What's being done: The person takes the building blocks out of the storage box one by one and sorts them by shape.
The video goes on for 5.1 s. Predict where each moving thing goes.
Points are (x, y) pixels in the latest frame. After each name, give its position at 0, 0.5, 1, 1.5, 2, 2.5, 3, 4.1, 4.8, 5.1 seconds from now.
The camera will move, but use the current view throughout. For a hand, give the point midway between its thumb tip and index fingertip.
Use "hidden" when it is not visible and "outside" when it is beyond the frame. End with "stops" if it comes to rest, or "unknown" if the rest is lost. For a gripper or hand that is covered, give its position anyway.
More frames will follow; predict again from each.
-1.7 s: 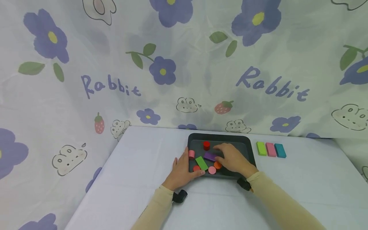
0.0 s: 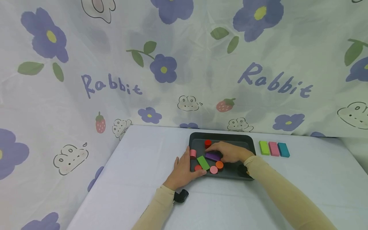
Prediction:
purple rectangular block: (213, 156) (217, 154) (223, 152) (232, 150) (246, 147) (259, 147) (272, 149) (293, 150) stops
right hand: (207, 158) (211, 156) (217, 153) (226, 149) (240, 147) (253, 148) (266, 149) (288, 151) (291, 153) (292, 155)

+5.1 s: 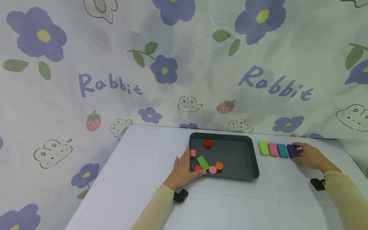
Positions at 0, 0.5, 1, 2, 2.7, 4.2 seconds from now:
right hand: (290, 154) (287, 153) (270, 146) (238, 143) (217, 143) (196, 162)

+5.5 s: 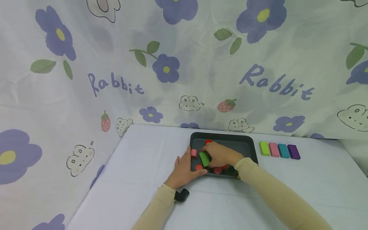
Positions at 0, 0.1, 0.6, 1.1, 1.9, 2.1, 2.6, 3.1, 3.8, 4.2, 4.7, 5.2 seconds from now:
green rectangular block: (205, 159) (206, 158) (212, 153) (222, 151) (243, 149) (249, 148) (268, 147) (284, 147) (298, 151) (304, 151) stops
right hand: (199, 160) (200, 159) (206, 153) (216, 151) (239, 149) (245, 149) (264, 149) (280, 149) (294, 152) (301, 153) stops

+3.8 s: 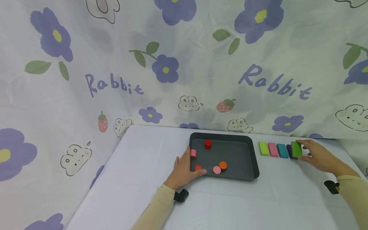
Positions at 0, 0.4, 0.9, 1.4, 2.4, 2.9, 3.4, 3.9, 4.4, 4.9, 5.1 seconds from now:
right hand: (293, 152) (300, 153) (302, 154) (301, 154) (290, 150) (271, 150) (256, 155) (236, 160) (221, 162) (217, 165) (216, 166)

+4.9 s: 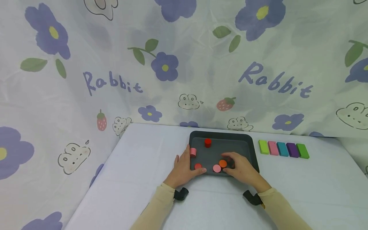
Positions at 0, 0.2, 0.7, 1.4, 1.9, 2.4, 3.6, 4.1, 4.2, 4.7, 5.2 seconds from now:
orange cylinder block: (223, 164) (223, 163) (223, 164) (225, 162) (233, 156) (245, 152) (263, 152) (266, 154) stops
right hand: (217, 164) (216, 165) (216, 167) (218, 165) (228, 159) (239, 155) (258, 155) (261, 157) (261, 158) (263, 159) (262, 156)

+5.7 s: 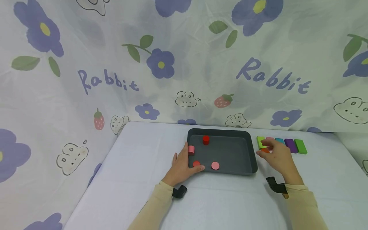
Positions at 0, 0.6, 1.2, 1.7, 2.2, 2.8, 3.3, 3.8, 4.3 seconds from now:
pink cylinder block: (215, 165) (215, 165) (215, 165) (215, 165) (215, 165) (215, 166) (216, 165) (218, 162) (225, 159)
right hand: (255, 148) (243, 149) (227, 154) (218, 159) (213, 163) (211, 166) (210, 167) (213, 165) (219, 162)

